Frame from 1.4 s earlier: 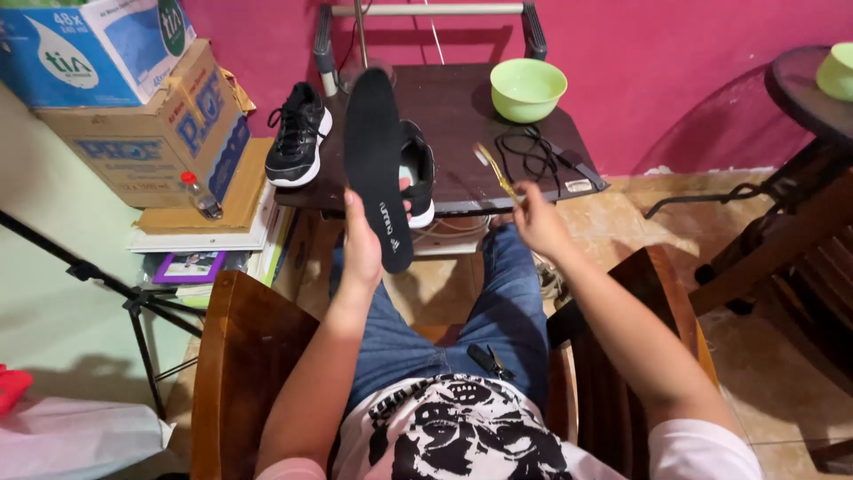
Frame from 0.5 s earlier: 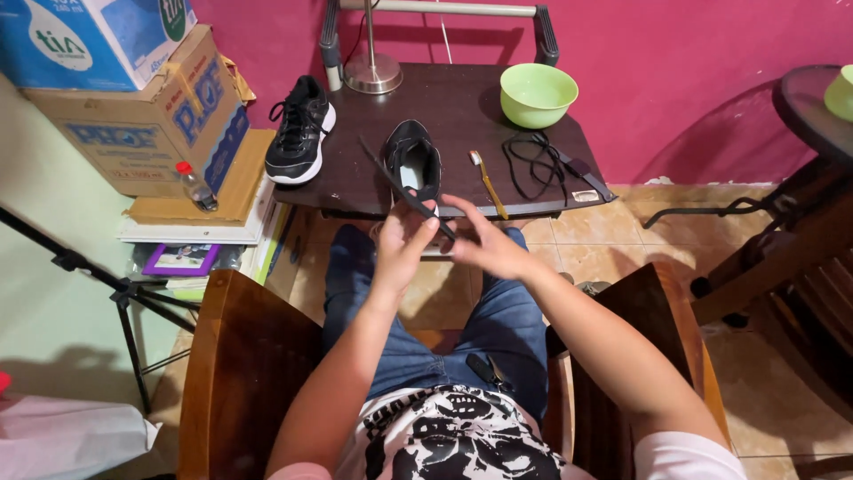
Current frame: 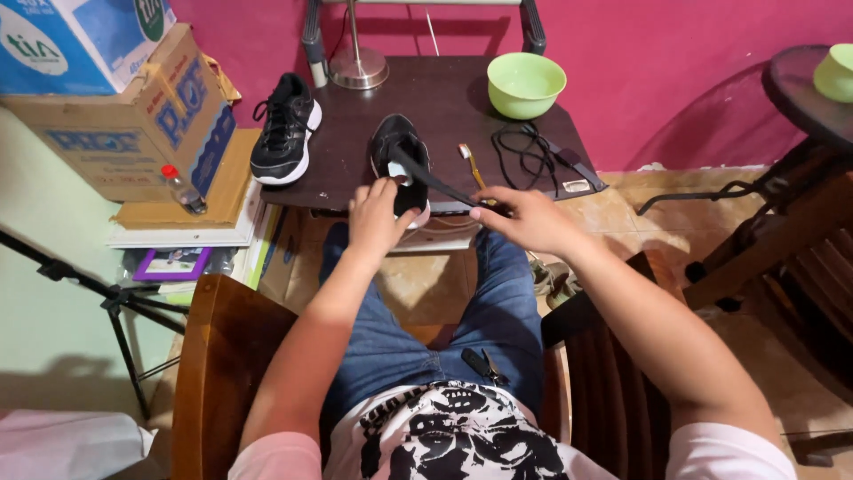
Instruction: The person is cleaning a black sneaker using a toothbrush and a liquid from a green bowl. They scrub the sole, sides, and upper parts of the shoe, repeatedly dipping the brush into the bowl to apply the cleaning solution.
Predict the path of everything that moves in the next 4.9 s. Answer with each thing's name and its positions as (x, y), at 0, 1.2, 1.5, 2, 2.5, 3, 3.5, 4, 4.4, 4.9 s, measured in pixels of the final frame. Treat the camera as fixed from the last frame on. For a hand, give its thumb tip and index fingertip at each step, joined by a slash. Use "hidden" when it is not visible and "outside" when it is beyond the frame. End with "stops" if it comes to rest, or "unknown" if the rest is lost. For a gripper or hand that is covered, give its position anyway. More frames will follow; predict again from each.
black insole: (448, 191) (417, 176) (426, 172) (477, 243) (426, 177) (392, 168) (393, 175) (406, 192) (403, 172) (405, 191)
black sneaker without laces: (400, 163) (392, 178) (397, 177) (392, 171) (403, 187) (383, 181) (389, 177) (398, 180) (394, 172) (396, 186)
left hand: (413, 215)/(396, 185) (402, 204)/(394, 197) (423, 194)/(384, 146) (425, 197)/(440, 191) (396, 171)/(379, 155) (373, 146)/(373, 138) (385, 150)/(385, 144) (392, 158)/(393, 152) stops
right hand: (474, 213)/(471, 198) (459, 163)/(466, 163) (453, 168)/(455, 163) (441, 216)/(423, 214) (446, 182)/(440, 159) (402, 178)/(407, 174) (391, 199)/(405, 175) (417, 215)/(425, 206) (394, 207)/(404, 192) (421, 218)/(419, 212)

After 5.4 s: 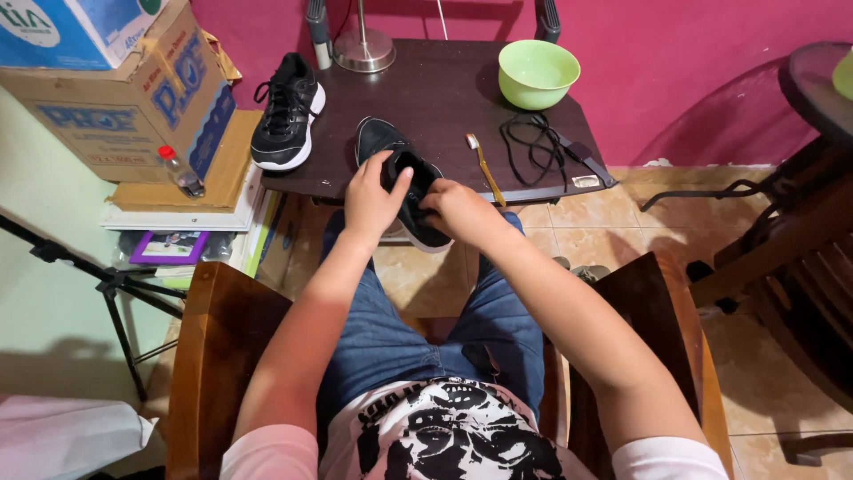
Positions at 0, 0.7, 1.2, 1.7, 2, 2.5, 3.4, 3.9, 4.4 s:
black sneaker without laces: (404, 179) (407, 175) (405, 178) (419, 177) (403, 186) (393, 206) (390, 203) (380, 219) (395, 192)
left hand: (407, 171)/(391, 152) (398, 177)/(398, 160) (406, 202)/(394, 159) (419, 217)/(416, 171) (393, 197)/(383, 166) (434, 250)/(432, 233) (449, 254)/(453, 223) (433, 254)/(434, 239) (441, 237)/(450, 213)
right hand: (429, 221)/(428, 211) (423, 241)/(424, 237) (436, 225)/(444, 215) (428, 235)/(438, 217) (446, 235)/(457, 212) (427, 252)/(457, 205) (459, 221)/(464, 200) (447, 221)/(451, 200) (459, 215)/(468, 189)

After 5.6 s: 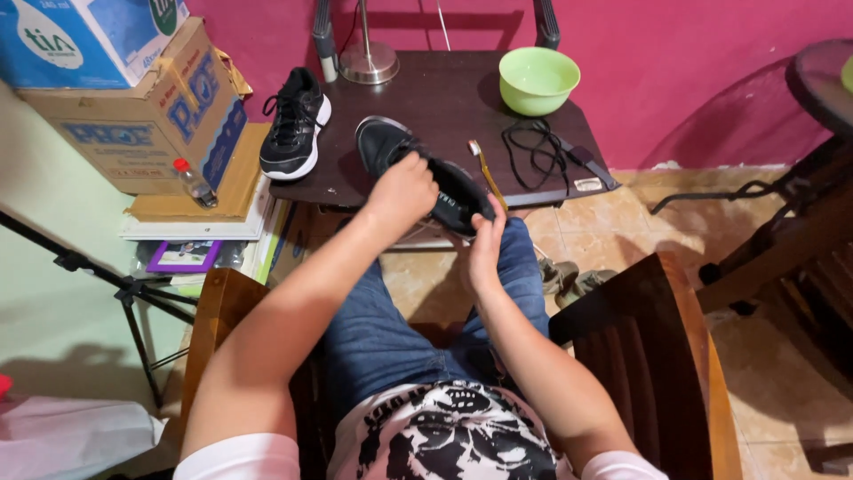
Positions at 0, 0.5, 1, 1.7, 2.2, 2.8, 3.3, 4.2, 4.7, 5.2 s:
yellow toothbrush: (486, 173) (486, 173) (486, 173) (486, 173) (492, 162) (554, 74) (539, 80) (590, 33) (567, 67) (576, 60)
black sneaker without laces: (426, 173) (423, 178) (411, 181) (349, 171) (397, 155) (418, 145) (426, 131) (425, 109) (430, 106) (428, 126)
left hand: (436, 195)/(428, 187) (419, 179)/(420, 155) (437, 227)/(431, 217) (397, 238)/(348, 205) (416, 216)/(382, 182) (428, 191)/(399, 165) (429, 176)/(405, 147) (433, 159)/(405, 128) (419, 146)/(406, 128) (426, 181)/(394, 137)
right hand: (477, 213)/(494, 194) (470, 233)/(489, 213) (461, 241)/(482, 220) (458, 219)/(472, 199) (499, 172)/(500, 168) (566, 89)/(565, 80) (554, 81)/(548, 78) (595, 71)/(598, 50) (576, 84)/(584, 83) (579, 90)/(576, 89)

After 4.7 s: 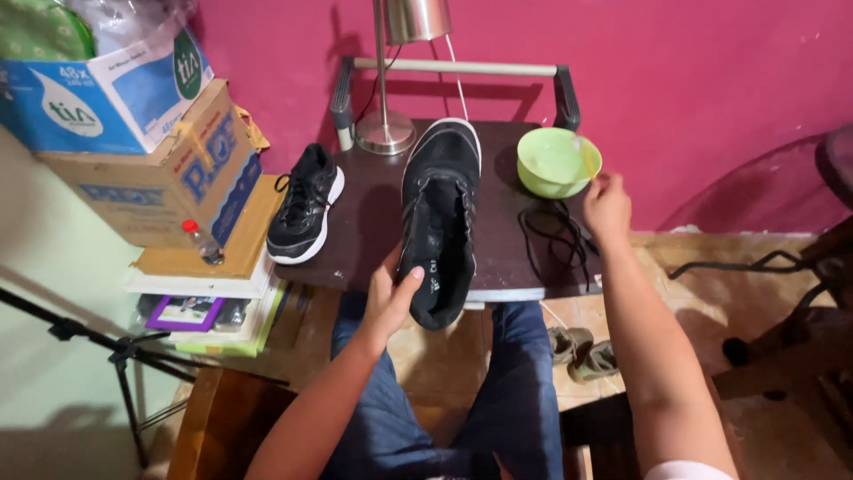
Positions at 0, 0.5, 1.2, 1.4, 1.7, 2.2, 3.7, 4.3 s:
yellow toothbrush: (585, 163) (595, 159) (471, 298) (445, 296) (491, 301) (478, 324) (466, 331) (489, 334)
black sneaker without laces: (440, 219) (437, 249) (387, 306) (402, 318) (407, 323) (422, 342) (418, 352) (433, 353)
left hand: (427, 263)/(414, 237) (432, 310)/(399, 257) (391, 384)/(336, 321) (396, 393)/(347, 326) (395, 396)/(355, 332) (402, 413)/(368, 348) (403, 427)/(366, 361) (415, 425)/(385, 362)
right hand: (595, 180)/(603, 178) (598, 188)/(594, 185) (502, 311)/(492, 290) (489, 307)/(479, 289) (534, 316)/(524, 298) (513, 332)/(504, 318) (518, 339)/(501, 323) (527, 330)/(518, 321)

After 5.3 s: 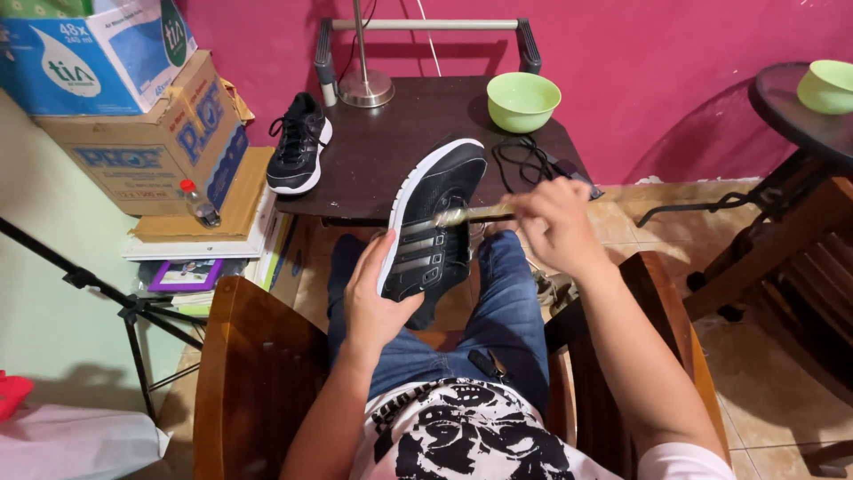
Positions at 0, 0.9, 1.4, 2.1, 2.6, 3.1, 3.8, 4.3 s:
yellow toothbrush: (482, 212) (465, 224) (476, 201) (472, 221) (467, 231) (461, 207) (469, 193) (457, 208)
black sneaker without laces: (431, 229) (427, 224) (426, 223) (421, 223) (418, 223) (421, 219) (410, 226) (410, 231)
left hand: (422, 289)/(394, 235) (418, 286)/(389, 233) (418, 285)/(383, 231) (414, 283)/(382, 230) (415, 281)/(385, 233) (416, 279)/(379, 229) (384, 269)/(378, 237) (379, 259)/(374, 240)
right hand: (523, 215)/(508, 211) (505, 224)/(494, 219) (511, 213)/(498, 203) (511, 222)/(502, 215) (505, 227)/(508, 227) (498, 218)/(490, 207) (501, 209)/(492, 197) (492, 220)/(484, 208)

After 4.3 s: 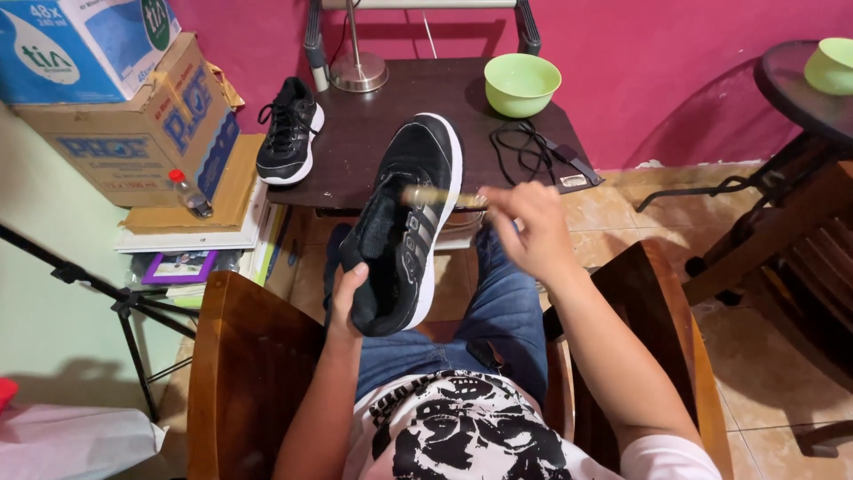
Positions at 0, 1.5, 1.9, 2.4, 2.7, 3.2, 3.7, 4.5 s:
yellow toothbrush: (453, 199) (424, 240) (440, 219) (451, 203) (457, 194) (459, 210) (457, 218) (464, 182)
black sneaker without laces: (405, 223) (400, 225) (396, 221) (396, 223) (398, 222) (406, 231) (395, 224) (392, 205)
left hand: (373, 252)/(369, 232) (362, 248)/(378, 239) (351, 244)/(375, 234) (353, 249)/(374, 234) (351, 248)/(371, 232) (356, 244)/(382, 236) (346, 237)/(380, 236) (394, 271)/(350, 220)
right hand: (490, 211)/(481, 199) (463, 244)/(450, 235) (472, 227)/(460, 214) (482, 217)/(472, 203) (489, 209)/(479, 196) (490, 212)/(483, 205) (487, 223)/(477, 211) (496, 197)/(487, 183)

